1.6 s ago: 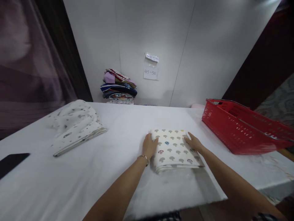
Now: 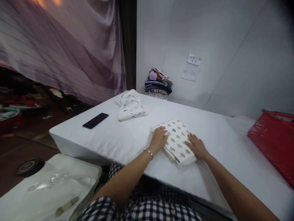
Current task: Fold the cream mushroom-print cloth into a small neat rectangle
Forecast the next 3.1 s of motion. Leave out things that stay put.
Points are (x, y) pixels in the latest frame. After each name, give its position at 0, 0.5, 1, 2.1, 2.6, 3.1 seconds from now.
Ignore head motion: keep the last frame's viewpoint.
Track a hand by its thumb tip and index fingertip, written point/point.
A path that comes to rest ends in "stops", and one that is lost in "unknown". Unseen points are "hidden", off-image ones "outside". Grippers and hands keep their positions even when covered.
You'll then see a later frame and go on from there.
left hand: (166, 135)/(168, 131) (154, 133)/(154, 126) (153, 131)/(155, 128) (153, 131)/(155, 127) (152, 132)/(156, 128) (153, 125)/(156, 121)
right hand: (187, 141)/(187, 135) (180, 164)/(178, 148) (187, 152)/(180, 147) (184, 163)/(176, 159) (169, 143)/(168, 134) (166, 136)/(167, 129)

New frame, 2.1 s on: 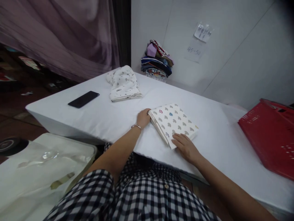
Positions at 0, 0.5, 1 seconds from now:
left hand: (148, 115)/(151, 110) (148, 115)/(152, 112) (149, 109)/(152, 104)
right hand: (177, 146)/(171, 142) (165, 127)/(164, 118) (163, 120)/(164, 113)

